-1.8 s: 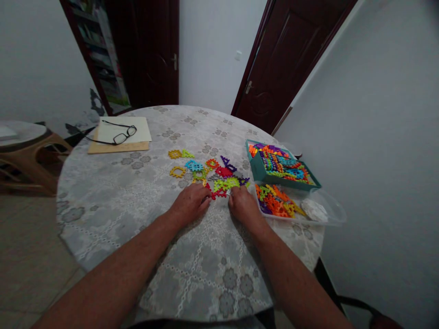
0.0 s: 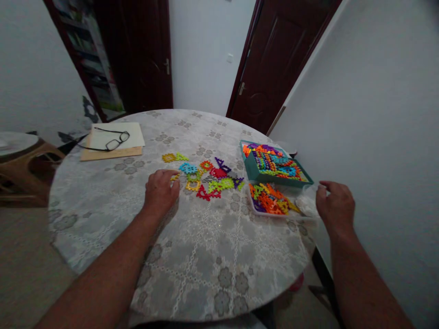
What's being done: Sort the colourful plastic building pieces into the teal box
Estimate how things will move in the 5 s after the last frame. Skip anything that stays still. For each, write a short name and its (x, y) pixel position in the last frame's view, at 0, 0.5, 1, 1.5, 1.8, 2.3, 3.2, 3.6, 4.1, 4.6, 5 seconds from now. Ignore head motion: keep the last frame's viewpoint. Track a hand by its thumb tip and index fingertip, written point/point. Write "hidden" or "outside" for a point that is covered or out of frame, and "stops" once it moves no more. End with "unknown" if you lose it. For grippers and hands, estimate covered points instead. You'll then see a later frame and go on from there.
bunch of red and lime triangle pieces: (207, 194) (207, 194) (196, 191) (193, 193) (193, 197) (192, 202) (193, 200) (197, 197) (198, 198) (202, 198) (206, 197)
left hand: (176, 180)/(178, 175) (180, 186)/(180, 179) (194, 195)/(198, 189) (197, 203)/(200, 197) (198, 203)/(198, 201) (202, 207)/(195, 205) (185, 188)/(186, 189) (199, 204)/(202, 195) (200, 202)/(199, 202) stops
right hand: (318, 187)/(316, 183) (213, 197)/(213, 184) (217, 188)/(216, 191) (206, 197)/(201, 193) (205, 200)/(202, 195) (210, 194)/(208, 190) (206, 205)/(200, 200) (203, 204)/(198, 196) (216, 196)/(215, 191) (211, 198)/(208, 197) (213, 203)/(206, 198)

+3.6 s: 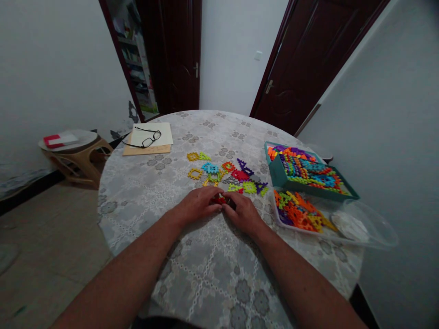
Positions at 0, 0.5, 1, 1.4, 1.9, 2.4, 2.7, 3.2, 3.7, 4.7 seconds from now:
right hand: (224, 205)/(220, 197) (238, 199)/(237, 194) (233, 200)/(229, 199) (235, 206)/(227, 200) (232, 205)/(227, 200) (232, 199)/(228, 199) (227, 200)/(222, 198) (230, 201)/(222, 197) (235, 195)/(233, 195) (224, 202)/(220, 188)

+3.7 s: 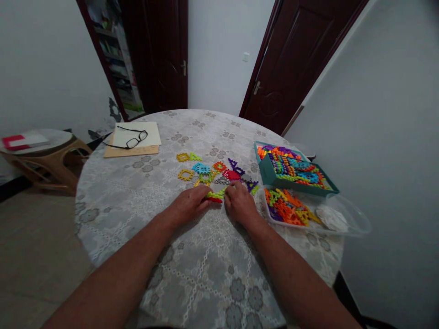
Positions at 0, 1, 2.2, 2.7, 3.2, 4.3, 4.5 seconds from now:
bunch of red and lime triangle pieces: (215, 196) (215, 197) (298, 183) hidden hidden hidden hidden
left hand: (211, 201)/(211, 201) (212, 200)/(219, 195) (215, 197)/(216, 193) (216, 198)/(216, 197) (215, 198)/(217, 198) (212, 194)/(216, 187) (216, 201)/(218, 192)
right hand: (227, 195)/(225, 195) (216, 202)/(212, 189) (300, 189)/(302, 184) (301, 200)/(304, 197) (263, 187)/(259, 179) (234, 181)/(228, 175) (224, 196)/(222, 201)

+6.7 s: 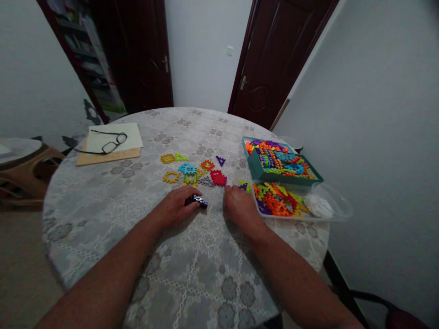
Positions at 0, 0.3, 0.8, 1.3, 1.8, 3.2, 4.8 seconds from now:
stack of dark purple pieces: (198, 201) (198, 200) (199, 201) (200, 199) (201, 200) (201, 196) (288, 167)
lime green square piece: (222, 194) (220, 196) (217, 200) (208, 197) hidden hidden hidden
left hand: (199, 203)/(202, 198) (198, 202)/(202, 198) (199, 203)/(202, 200) (197, 203)/(204, 193) (200, 203)/(202, 200) (199, 202)/(206, 190) (163, 176)/(166, 171)
right hand: (230, 196)/(228, 195) (225, 199)/(225, 196) (218, 208)/(220, 204) (210, 198)/(208, 201) (218, 190)/(215, 177) (202, 203)/(197, 189) unknown

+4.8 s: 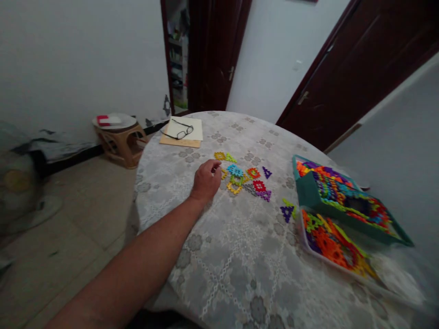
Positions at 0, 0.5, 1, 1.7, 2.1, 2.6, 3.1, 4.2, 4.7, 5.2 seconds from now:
stack of yellow, blue and green pieces: (235, 181) (235, 181) (235, 181) (232, 183) (231, 181) (233, 180) (233, 180) (222, 184) (219, 186) (218, 185)
left hand: (218, 169)/(221, 165) (213, 169)/(217, 163) (221, 183)/(225, 177) (225, 184)/(231, 178) (225, 184)/(231, 179) (226, 182)/(228, 179) (228, 184)/(233, 171) (215, 190)/(223, 181) (211, 186)/(218, 178) (209, 189)/(217, 181)

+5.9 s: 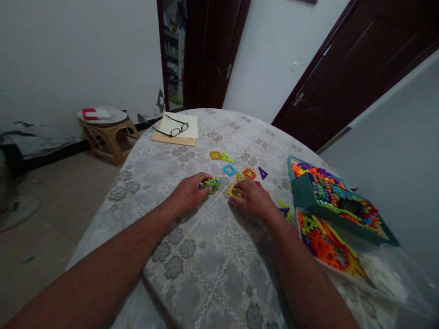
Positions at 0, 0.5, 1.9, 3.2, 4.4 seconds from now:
red square piece: (257, 187) (257, 187) (257, 184) (219, 189) hidden
right hand: (233, 195)/(235, 191) (226, 189)/(222, 190) (255, 185)/(260, 185) (224, 191)/(216, 187) (212, 200)/(208, 182)

